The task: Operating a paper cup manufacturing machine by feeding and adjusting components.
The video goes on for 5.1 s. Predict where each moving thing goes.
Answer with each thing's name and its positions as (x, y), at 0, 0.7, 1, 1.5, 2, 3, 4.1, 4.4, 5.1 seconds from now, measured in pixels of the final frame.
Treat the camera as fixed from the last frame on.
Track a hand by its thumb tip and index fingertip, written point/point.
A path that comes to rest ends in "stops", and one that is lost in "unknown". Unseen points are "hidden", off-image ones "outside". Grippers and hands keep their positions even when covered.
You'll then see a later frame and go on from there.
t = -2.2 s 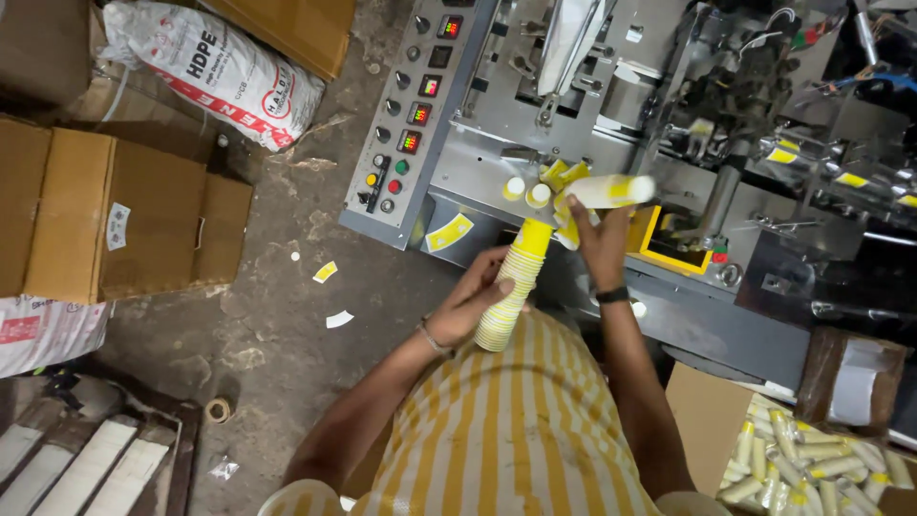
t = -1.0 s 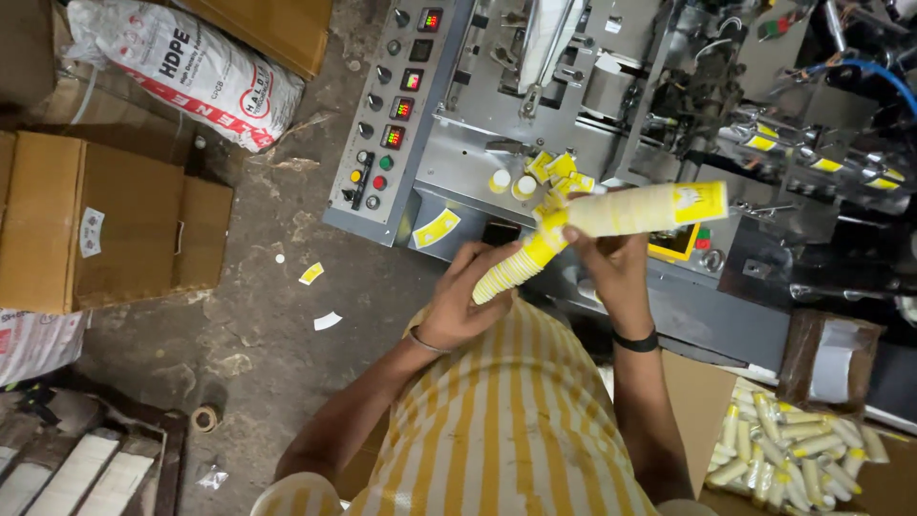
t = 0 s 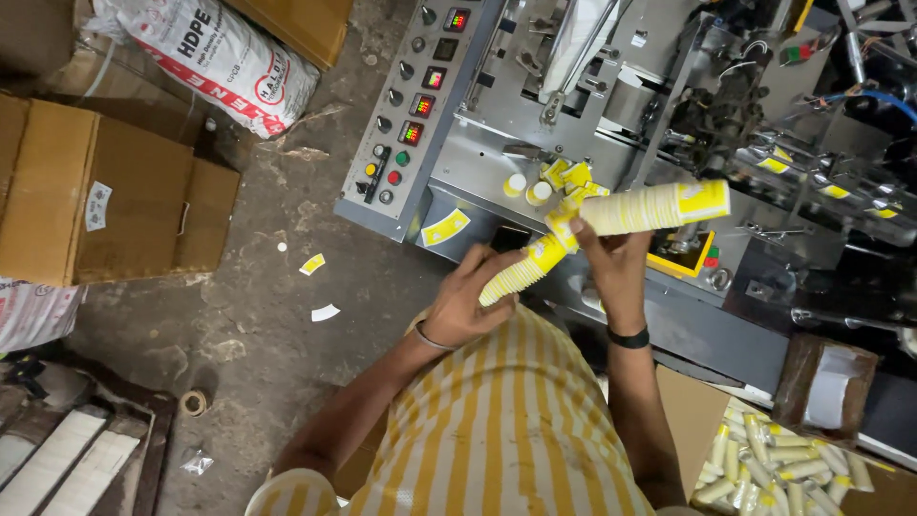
long stack of yellow paper cups: (652, 208) (634, 187) (597, 200) (611, 205) (612, 205) (607, 181) (604, 209) (611, 208) (618, 214)
short stack of yellow paper cups: (524, 268) (494, 243) (517, 262) (517, 256) (515, 258) (489, 232) (514, 258) stops
left hand: (508, 298)/(520, 250) (492, 264)/(486, 224) (517, 264)/(519, 233) (531, 270)/(526, 237) (535, 272)/(525, 237) (497, 243)/(482, 219) (535, 273)/(515, 229) (534, 276)/(521, 234) (534, 278)/(529, 243)
right hand: (571, 228)/(588, 209) (578, 194)/(595, 183) (564, 230)/(556, 206) (546, 258)/(558, 217) (543, 262)/(554, 220) (570, 197)/(593, 183) (531, 263)/(535, 229) (541, 258)/(552, 221) (546, 250)/(561, 218)

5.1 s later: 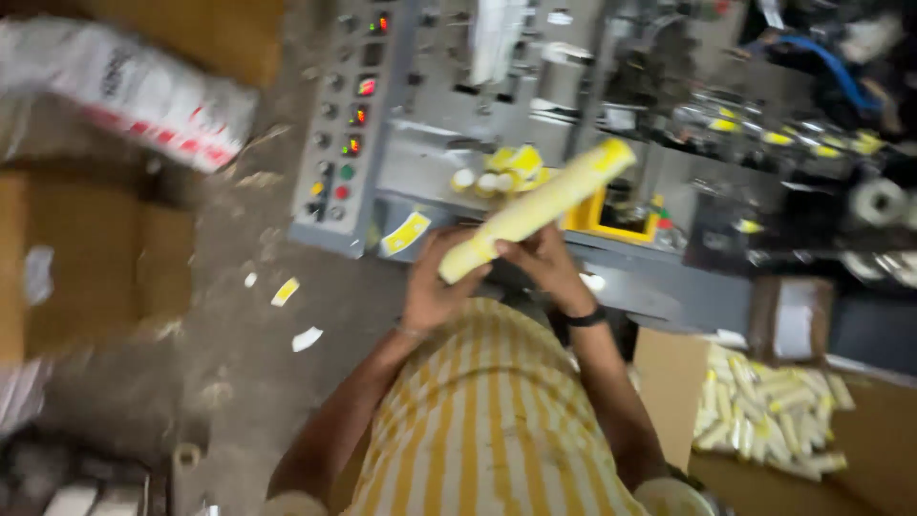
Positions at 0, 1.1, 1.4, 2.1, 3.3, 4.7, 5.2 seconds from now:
long stack of yellow paper cups: (559, 195) (548, 185) (553, 184) (556, 172) (780, 242) (835, 247) (742, 214)
short stack of yellow paper cups: (467, 257) (474, 249) (475, 245) (451, 232) (687, 272) (790, 248) hidden
left hand: (488, 273)/(476, 239) (487, 263)/(472, 233) (485, 260)/(470, 231) (454, 240)/(441, 224) (698, 249)/(694, 236) (790, 249)/(792, 200) (693, 257)/(683, 217)
right hand: (498, 242)/(507, 207) (502, 229)/(522, 187) (503, 224)/(523, 188) (522, 190)/(531, 177) (717, 273)/(729, 240) (806, 260)/(806, 226) (740, 220)/(753, 209)

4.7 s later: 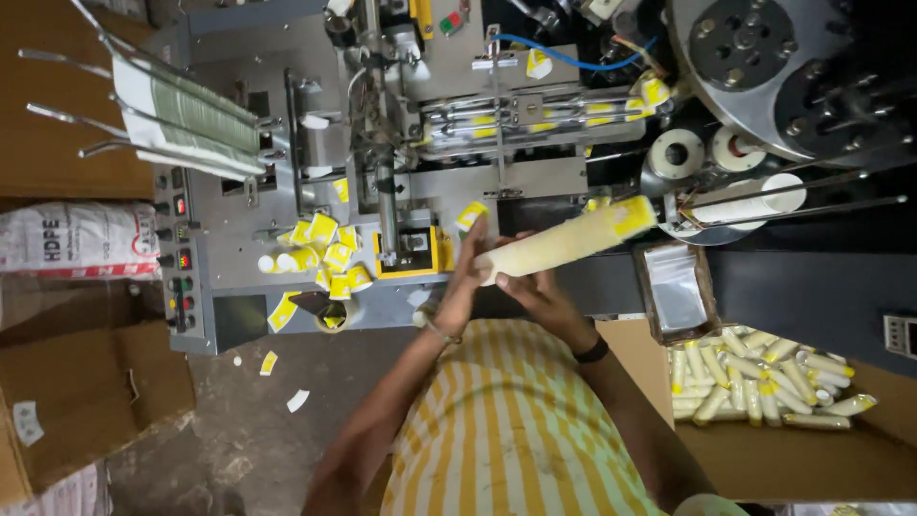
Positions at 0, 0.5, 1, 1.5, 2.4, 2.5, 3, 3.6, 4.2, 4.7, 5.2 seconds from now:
long stack of yellow paper cups: (576, 239) (546, 207) (517, 215) stops
crushed yellow cup sleeve: (649, 97) (649, 97) (649, 97) (649, 97) (649, 97) (649, 97) (649, 97) (649, 97) (649, 111) (556, 205) (470, 258)
left hand: (483, 271)/(482, 217) (495, 269)/(474, 233) (484, 276)/(456, 233) (478, 278)/(462, 237) (513, 236)/(505, 229) (515, 217)/(512, 204) (543, 77)/(547, 46) (541, 72)/(544, 58) (493, 183)/(484, 160) (477, 253)/(466, 239) (459, 242)/(472, 243)
right hand: (504, 276)/(512, 236) (522, 223)/(535, 206) (542, 238)/(563, 212) (551, 218)/(565, 200) (601, 172)/(620, 157) (609, 156)/(636, 139) (633, 121)/(676, 96) (644, 127)/(669, 107) (637, 133)/(651, 110) (574, 197)/(573, 185) (492, 245)/(493, 237)

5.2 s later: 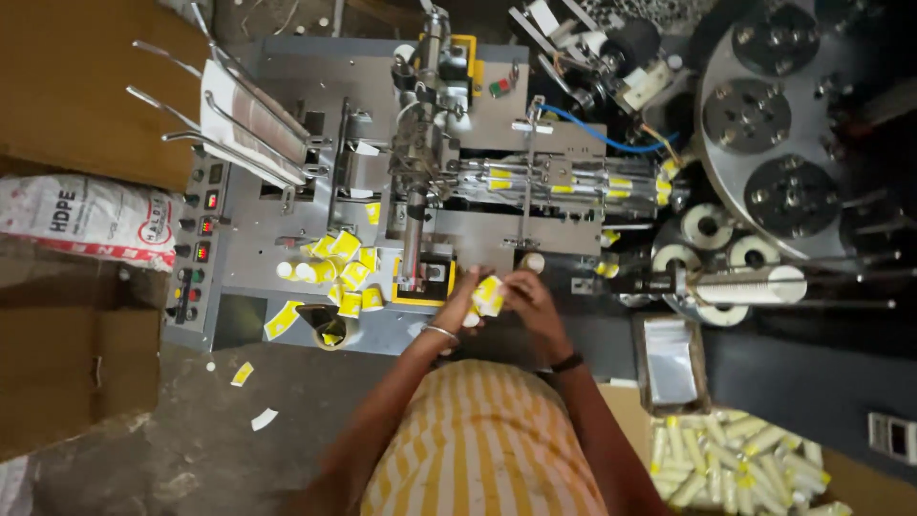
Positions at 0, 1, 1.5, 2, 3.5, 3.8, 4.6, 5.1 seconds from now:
bunch of crumpled yellow cup sleeves: hidden hidden hidden hidden (654, 184) (654, 184) (690, 171) (677, 182)
left hand: (481, 279)/(490, 283) (444, 268)/(445, 244) (443, 271)/(440, 252) (440, 272)/(437, 252) (448, 277)/(445, 256) (452, 275)/(450, 256) (706, 188)/(676, 158) (674, 194)/(664, 184)
right hand: (511, 288)/(513, 280) (480, 302)/(475, 288) (474, 301)/(469, 282) (467, 298)/(469, 279) (474, 296)/(473, 284) (481, 304)/(475, 283) (544, 313)/(546, 294) (598, 374)/(599, 357)

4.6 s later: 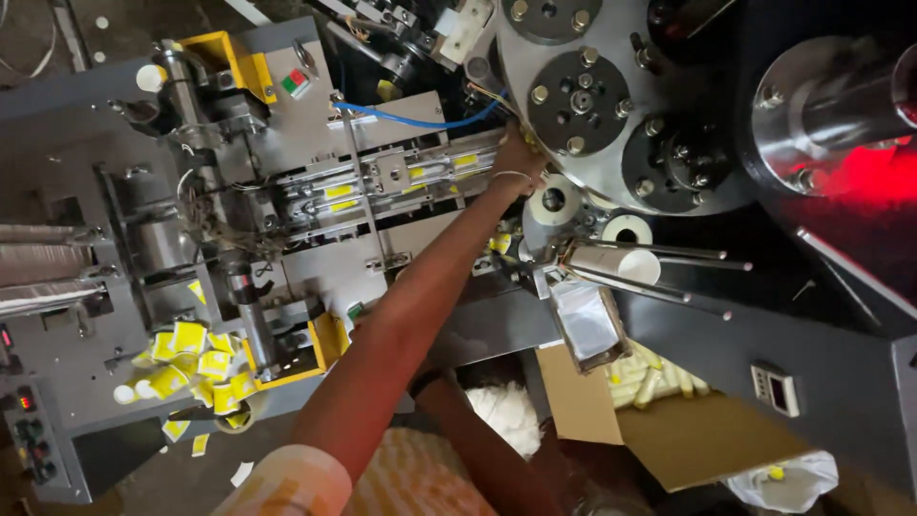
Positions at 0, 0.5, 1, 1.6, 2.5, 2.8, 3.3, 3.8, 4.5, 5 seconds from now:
bunch of crumpled yellow cup sleeves: (527, 139) (527, 144) (439, 253) (319, 435) (232, 488) outside (109, 502) (171, 475) hidden hidden
small yellow paper scrap: hidden hidden hidden (234, 423) (234, 423) (234, 423) (234, 423) (234, 430) (251, 423) (201, 473)
left hand: (556, 146)/(518, 115) (535, 151)/(521, 141) (446, 245)/(438, 228) (335, 399)/(345, 383) (280, 454)/(253, 428) (136, 504)/(119, 501) (161, 471)/(156, 458) (212, 453)/(210, 450) (186, 435)/(166, 416) (173, 434)/(158, 427)
right hand: (434, 336)/(429, 315) (505, 384)/(501, 366) (368, 349)/(367, 333) (333, 391)/(327, 374) (305, 405)/(286, 396) (205, 502)/(207, 470) (183, 484)/(197, 470) (203, 470)/(194, 461) (241, 452)/(226, 441) (153, 505)/(151, 495)

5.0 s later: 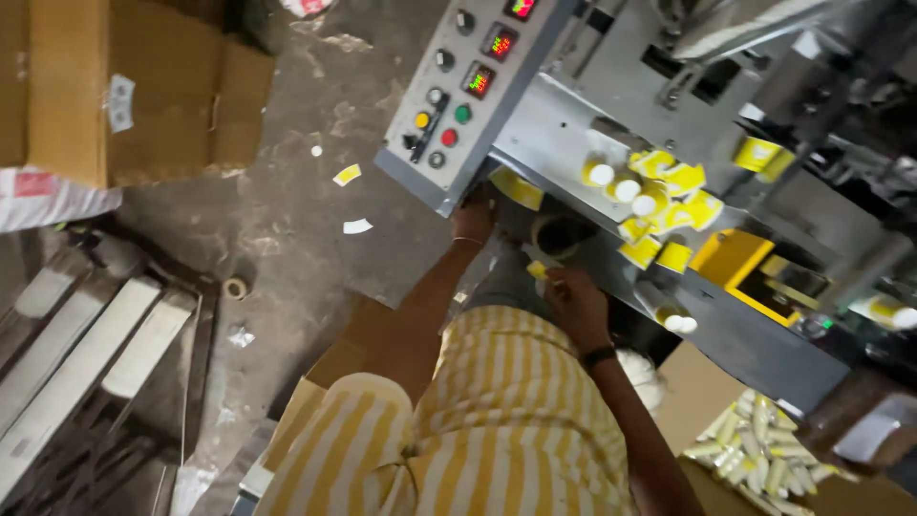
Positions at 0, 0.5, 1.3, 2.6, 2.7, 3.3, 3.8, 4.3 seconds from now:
flat yellow cup blank: (517, 188) (526, 213) (545, 268) (650, 319) (643, 310) (664, 327) (604, 241) (581, 216)
bunch of crumpled yellow cup sleeves: hidden hidden (557, 236) (683, 304) (682, 294) (698, 287) (608, 205) (585, 187)
small yellow paper scrap: (537, 269) (542, 275) (548, 246) hidden hidden hidden hidden hidden
yellow paper cup sleeve: (757, 153) (757, 153) (757, 153) (757, 153) (757, 153) (757, 153) (742, 155) (740, 168)
left hand: (496, 203)/(489, 186) (519, 199)/(512, 186) (564, 257)/(557, 233) (693, 313)/(688, 293) (695, 312)/(686, 296) (715, 313)/(725, 259) (636, 212)/(625, 200) (609, 187)/(587, 177)
right hand: (551, 282)/(555, 273) (561, 288)/(566, 276) (582, 273)/(584, 264) (702, 314)/(699, 304) (706, 309)/(688, 304) (770, 299)/(743, 247) (767, 165)/(778, 149) (734, 199)/(765, 176)

